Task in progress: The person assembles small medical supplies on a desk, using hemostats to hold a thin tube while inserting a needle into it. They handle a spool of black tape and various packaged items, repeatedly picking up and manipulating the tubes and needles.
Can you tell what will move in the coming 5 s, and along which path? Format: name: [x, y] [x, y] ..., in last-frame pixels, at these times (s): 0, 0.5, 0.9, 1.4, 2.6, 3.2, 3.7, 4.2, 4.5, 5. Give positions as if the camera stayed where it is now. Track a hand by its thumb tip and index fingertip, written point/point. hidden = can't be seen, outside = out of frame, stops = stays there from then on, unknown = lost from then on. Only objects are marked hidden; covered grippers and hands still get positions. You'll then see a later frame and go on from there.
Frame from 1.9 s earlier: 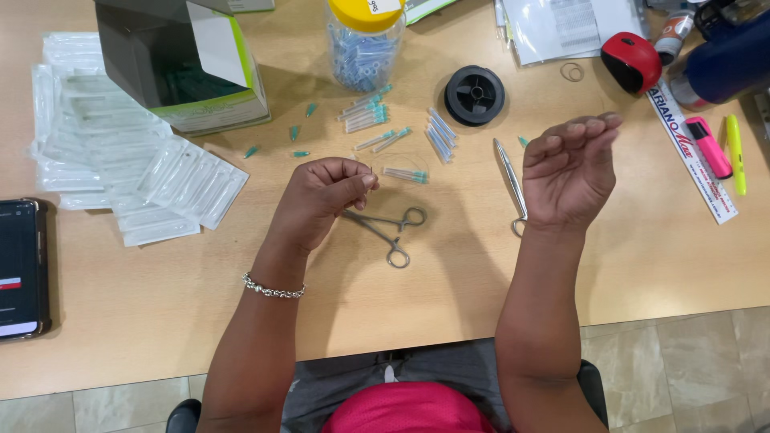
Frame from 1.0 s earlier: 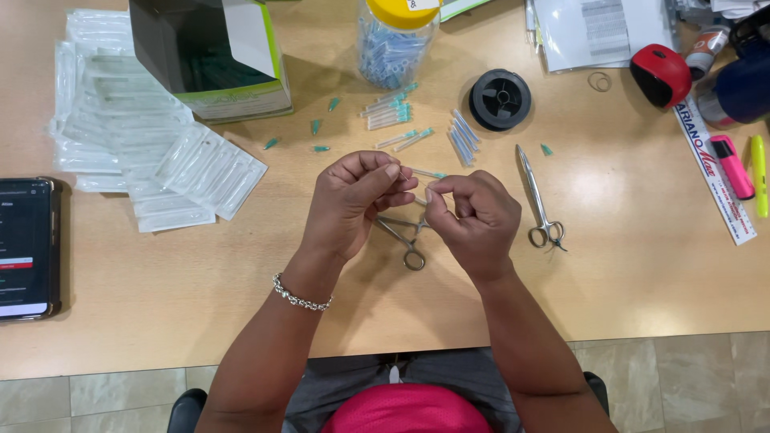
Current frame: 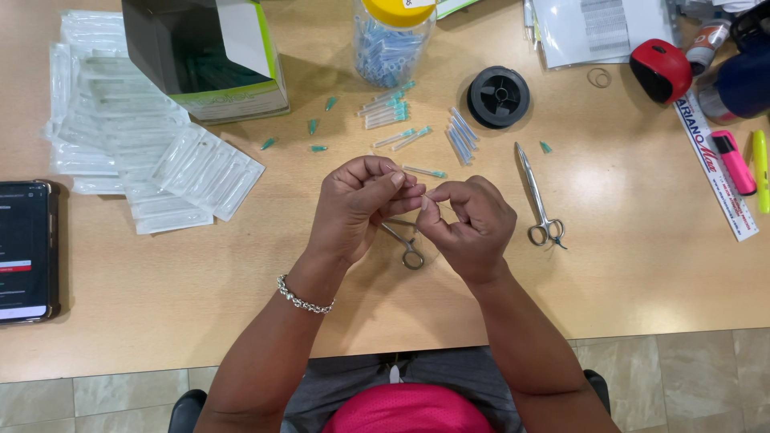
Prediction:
right hand: [426, 192]/[436, 196] [429, 194]/[436, 198] [429, 193]/[434, 196] [429, 195]/[434, 198] [425, 195]/[432, 196] [420, 192]/[424, 191] [419, 196]/[433, 182] [419, 190]/[425, 185] [419, 191]/[422, 191] [417, 191]/[420, 193]

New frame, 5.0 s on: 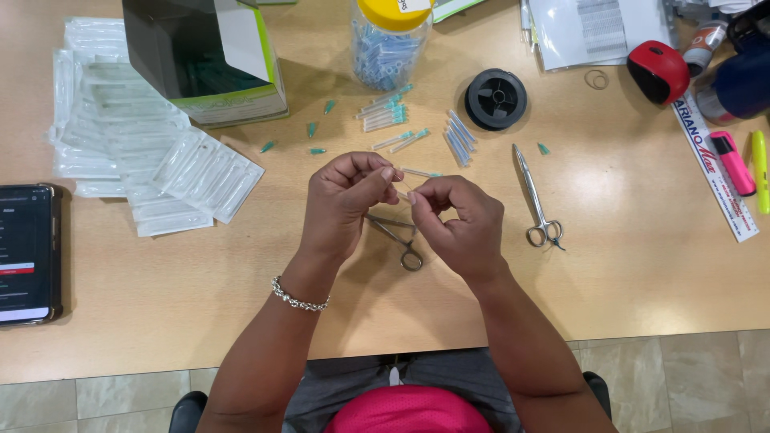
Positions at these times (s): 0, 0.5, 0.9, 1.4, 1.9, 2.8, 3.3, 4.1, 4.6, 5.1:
thin needle with fine black thread: [399, 182] [423, 206] [433, 220] [424, 207] [430, 217] [430, 213] [427, 209] [428, 210] [424, 205] [423, 204]
left hand: [394, 172]/[390, 166] [426, 219]/[426, 209] [432, 230]/[434, 221] [424, 213]/[424, 206] [430, 223]/[431, 217] [432, 220]/[430, 215] [427, 215]/[426, 210] stops
right hand: [414, 192]/[418, 195] [422, 186]/[422, 188] [513, 131]/[507, 141] [443, 183]/[439, 178] [514, 127]/[517, 129] [443, 162]/[443, 166] [449, 177]/[438, 174] [476, 140]/[473, 140] [536, 145]/[573, 113] [422, 195]/[418, 189]

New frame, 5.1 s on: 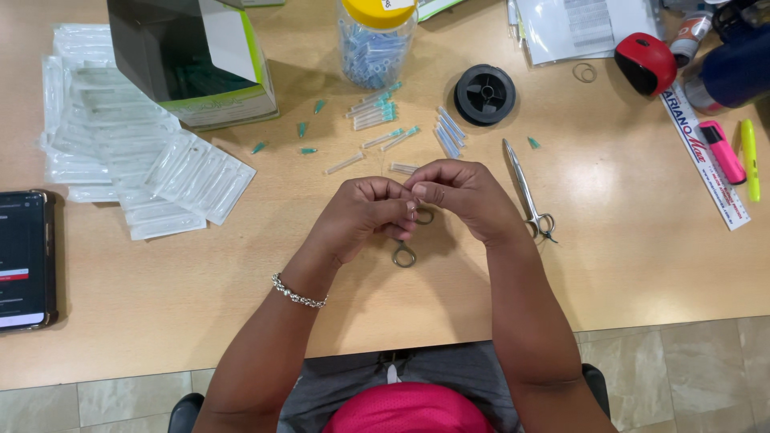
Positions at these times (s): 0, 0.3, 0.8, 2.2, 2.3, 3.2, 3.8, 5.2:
steel hemostat forceps: [399, 245] [399, 245] [399, 245] [399, 245] [399, 245] [399, 245] [380, 224] [421, 247]
thin needle with fine black thread: [413, 200] [414, 198] [414, 198] [415, 198] [415, 198] [280, 122] [350, 145] [362, 152]
left hand: [417, 209]/[416, 204] [417, 207]/[416, 204] [415, 208]/[417, 204] [417, 209]/[418, 205] [416, 209]/[417, 205] [277, 126]/[277, 122] [346, 148]/[348, 145] [356, 155]/[361, 149]
right hand: [410, 190]/[407, 185] [410, 185]/[410, 186] [413, 179]/[413, 182] [419, 174]/[415, 181] [419, 175]/[416, 182] [450, 152]/[477, 111] [413, 271]/[407, 231] [454, 283]/[457, 253]

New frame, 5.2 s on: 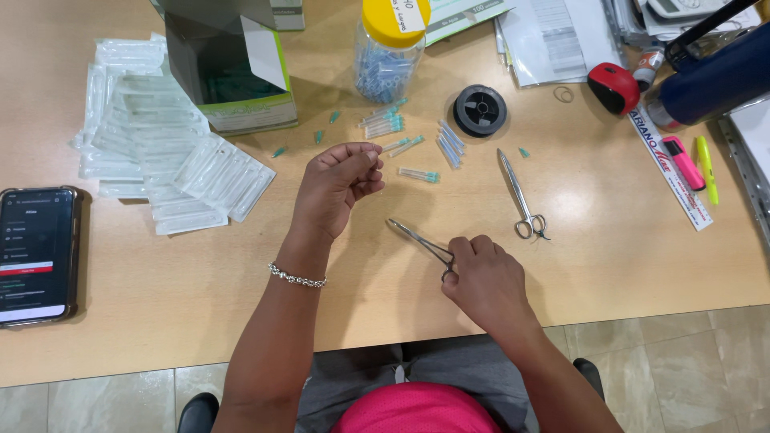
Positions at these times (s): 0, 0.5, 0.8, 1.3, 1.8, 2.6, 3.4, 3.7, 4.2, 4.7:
steel hemostat forceps: [427, 245] [436, 210] [409, 167] [412, 180] [409, 178] [407, 180] [408, 181] [407, 181] [410, 178] [423, 171]
thin needle with fine black thread: [379, 153] [380, 152] [375, 148] [401, 166] [400, 167] [393, 164] [394, 165] [393, 165] [397, 164] [400, 160]
left hand: [375, 155]/[378, 151] [374, 156]/[378, 149] [370, 150]/[371, 140] [397, 171]/[397, 158] [395, 174]/[398, 158] [389, 169]/[392, 156] [390, 173]/[394, 157] [389, 170]/[392, 155] [396, 169]/[394, 152] [397, 163]/[394, 153]
right hand: [457, 280]/[458, 252] [423, 244]/[440, 236] [456, 194]/[379, 202] [475, 219]/[391, 230] [474, 215]/[395, 232] [461, 217]/[413, 238] [464, 216]/[417, 238] [452, 221]/[417, 241] [441, 219]/[415, 242] [476, 201]/[412, 231]

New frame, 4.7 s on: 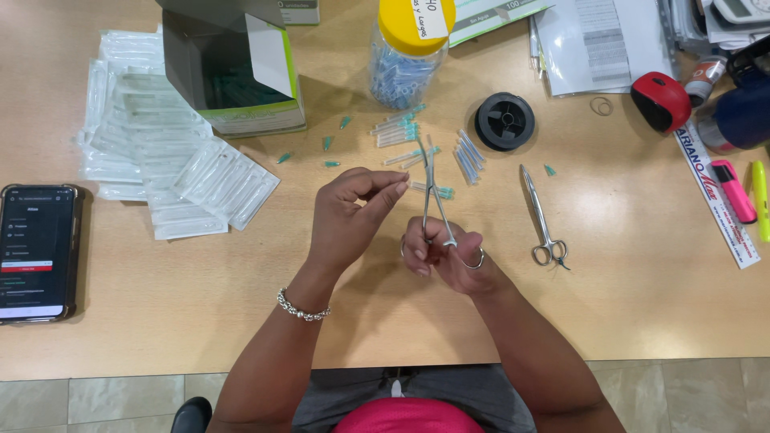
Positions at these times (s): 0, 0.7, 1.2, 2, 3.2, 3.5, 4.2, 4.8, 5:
steel hemostat forceps: [433, 198] [422, 208] [426, 206] [422, 205] [423, 206] [432, 198] [431, 220] stops
left hand: [405, 185]/[404, 173] [398, 182]/[399, 172] [410, 188]/[410, 178] [407, 189]/[405, 178] [408, 191]/[408, 177] [403, 187]/[402, 174] [391, 185]/[394, 178] stops
right hand: [490, 234]/[418, 255] [499, 236]/[420, 270] [498, 225]/[426, 262] [485, 219]/[436, 259] [472, 227]/[439, 262] [489, 222]/[425, 252] [435, 281]/[439, 261] [433, 272]/[444, 259] [430, 272]/[443, 261]

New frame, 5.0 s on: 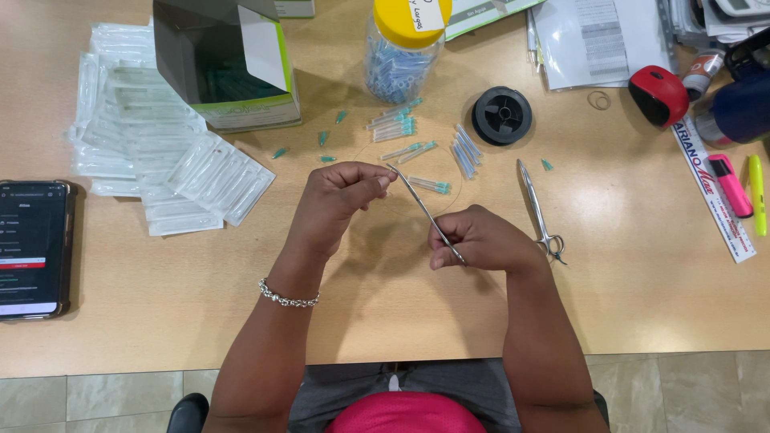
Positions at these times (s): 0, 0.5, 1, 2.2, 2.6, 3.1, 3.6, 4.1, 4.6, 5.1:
steel hemostat forceps: [427, 213] [425, 214] [420, 215] [416, 254] stops
thin needle with fine black thread: [393, 172] [392, 172] [389, 171] [399, 170] [411, 188] [413, 184] [409, 180] [417, 188] [411, 182] [407, 185]
left hand: [387, 184]/[393, 175] [387, 182]/[392, 175] [388, 181]/[391, 174] [399, 183]/[396, 169] [409, 196]/[413, 188] [409, 198]/[410, 186] [396, 186]/[406, 179] [408, 200]/[417, 188] [400, 183]/[406, 161] [391, 172]/[395, 148]
right hand: [427, 267]/[441, 256] [421, 275]/[437, 261] [413, 268]/[433, 257] [422, 166]/[423, 152] [418, 177]/[417, 176] [422, 177]/[418, 179] [414, 185]/[413, 181] [423, 181]/[420, 179] [411, 193]/[413, 187] [409, 193]/[409, 194]

